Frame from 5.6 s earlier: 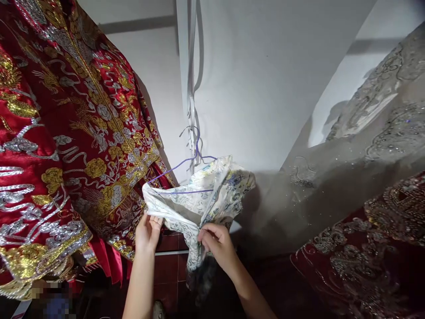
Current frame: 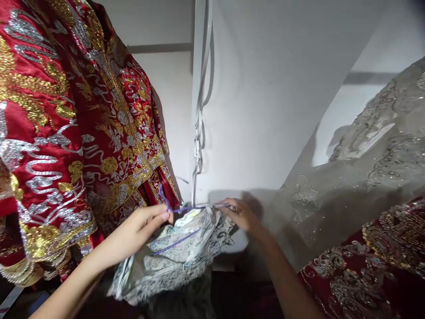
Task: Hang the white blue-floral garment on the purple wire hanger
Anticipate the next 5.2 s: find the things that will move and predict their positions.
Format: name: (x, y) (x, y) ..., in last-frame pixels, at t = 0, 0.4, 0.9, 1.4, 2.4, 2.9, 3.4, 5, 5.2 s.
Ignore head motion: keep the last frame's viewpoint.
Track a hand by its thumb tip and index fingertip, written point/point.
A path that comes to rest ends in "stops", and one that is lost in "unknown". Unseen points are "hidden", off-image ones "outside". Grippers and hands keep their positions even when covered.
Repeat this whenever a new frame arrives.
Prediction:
white blue-floral garment: (179, 253) (195, 213) (202, 207) (200, 217) (187, 210) (193, 211) (194, 230) (213, 256) (209, 269)
purple wire hanger: (178, 222) (182, 156) (190, 156) (197, 178) (195, 174) stops
left hand: (169, 216)/(167, 225) (161, 168)/(162, 162) (183, 199)/(176, 197) (188, 217)/(188, 215) (185, 236)/(186, 231) (191, 244)/(191, 248) (190, 221)/(191, 208) (219, 227)/(219, 230) (204, 255)/(206, 236)
right hand: (223, 211)/(221, 208) (239, 162)/(235, 168) (247, 163)/(242, 166) (251, 194)/(248, 192) (185, 231)/(185, 244) (201, 204)/(198, 212) (201, 184)/(196, 192) (225, 230)/(208, 239) (198, 256)/(195, 253)

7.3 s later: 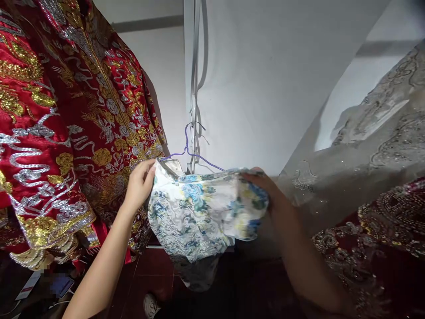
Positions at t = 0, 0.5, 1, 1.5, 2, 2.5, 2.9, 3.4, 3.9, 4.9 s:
white blue-floral garment: (199, 215) (194, 212) (201, 191) (184, 252) (151, 248) (196, 208) (182, 207) (180, 215) (172, 209) (186, 199)
purple wire hanger: (189, 162) (186, 159) (169, 150) (180, 199) (179, 192) (213, 155) (185, 163) (190, 160) stops
left hand: (157, 170)/(160, 162) (149, 174)/(153, 171) (172, 148)/(174, 148) (192, 194)/(188, 198) (186, 173)/(188, 186) (140, 177)/(158, 182) (147, 206)/(146, 203) (154, 226)/(154, 221) (151, 228)/(142, 221) (199, 224)/(194, 231)
right hand: (242, 174)/(240, 177) (259, 172)/(240, 175) (237, 167)/(230, 165) (214, 184)/(213, 168) (232, 188)/(230, 200) (261, 176)/(257, 179) (236, 174)/(234, 178) (229, 210)/(228, 212) (192, 220)/(195, 233) (202, 164)/(200, 174)

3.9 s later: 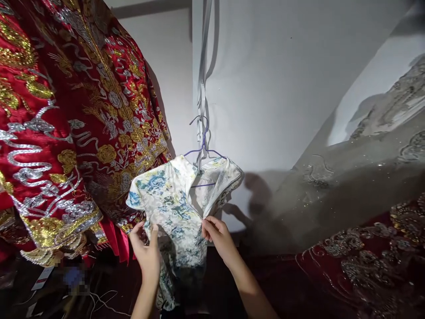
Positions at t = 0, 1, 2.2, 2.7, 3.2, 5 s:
white blue-floral garment: (181, 208) (196, 197) (196, 204) (214, 213) (221, 253) (226, 217)
left hand: (160, 228)/(150, 220) (209, 223)/(204, 230) (154, 197)/(155, 197) (195, 203)/(199, 207) (210, 244)/(213, 237) (168, 160)/(171, 149)
right hand: (202, 220)/(205, 233) (214, 161)/(211, 172) (200, 207)/(205, 221) (203, 232)/(203, 226) unknown

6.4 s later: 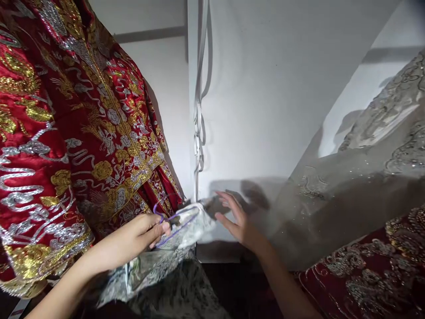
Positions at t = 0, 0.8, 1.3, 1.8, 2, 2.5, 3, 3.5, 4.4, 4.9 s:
white blue-floral garment: (163, 261) (203, 224) (204, 223) (198, 215) (190, 213) (197, 218) (193, 221) (198, 214) (218, 228) (185, 247)
purple wire hanger: (169, 224) (195, 163) (194, 177) (192, 167) stops
left hand: (170, 226)/(165, 238) (189, 218)/(194, 205) (203, 240)/(198, 251) (202, 258)/(200, 254) (211, 252)/(202, 254) (196, 178)/(178, 173) (195, 189)/(183, 188) (196, 195)/(185, 197) (181, 177)/(175, 166) (148, 222)/(145, 218)
right hand: (219, 213)/(216, 194) (248, 167)/(247, 171) (248, 183)/(246, 188) (243, 227)/(244, 226) (200, 266)/(196, 263) (193, 243)/(195, 258) (200, 186)/(198, 191) (198, 192)/(194, 191) (294, 215)/(291, 215) (221, 225)/(217, 221)

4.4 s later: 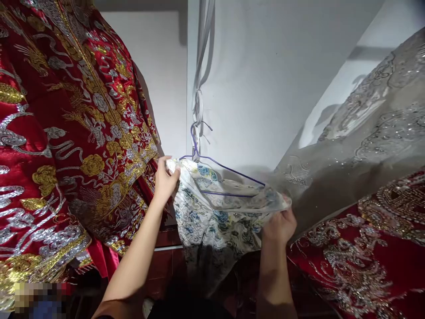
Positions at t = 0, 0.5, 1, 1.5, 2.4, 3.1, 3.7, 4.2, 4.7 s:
white blue-floral garment: (219, 217) (187, 237) (206, 257) (206, 246) (195, 227) (207, 213) (210, 213) (201, 223) (207, 216)
purple wire hanger: (206, 170) (206, 170) (206, 170) (206, 170) (213, 173) (203, 168) (198, 165) (199, 167) (184, 156)
left hand: (180, 169)/(173, 158) (148, 217)/(144, 213) (206, 245)/(216, 233) unknown
right hand: (287, 199)/(283, 200) (220, 213)/(215, 210) (212, 227)/(211, 233) (215, 213)/(204, 209) (218, 204)/(222, 206) (250, 190)/(247, 180) unknown

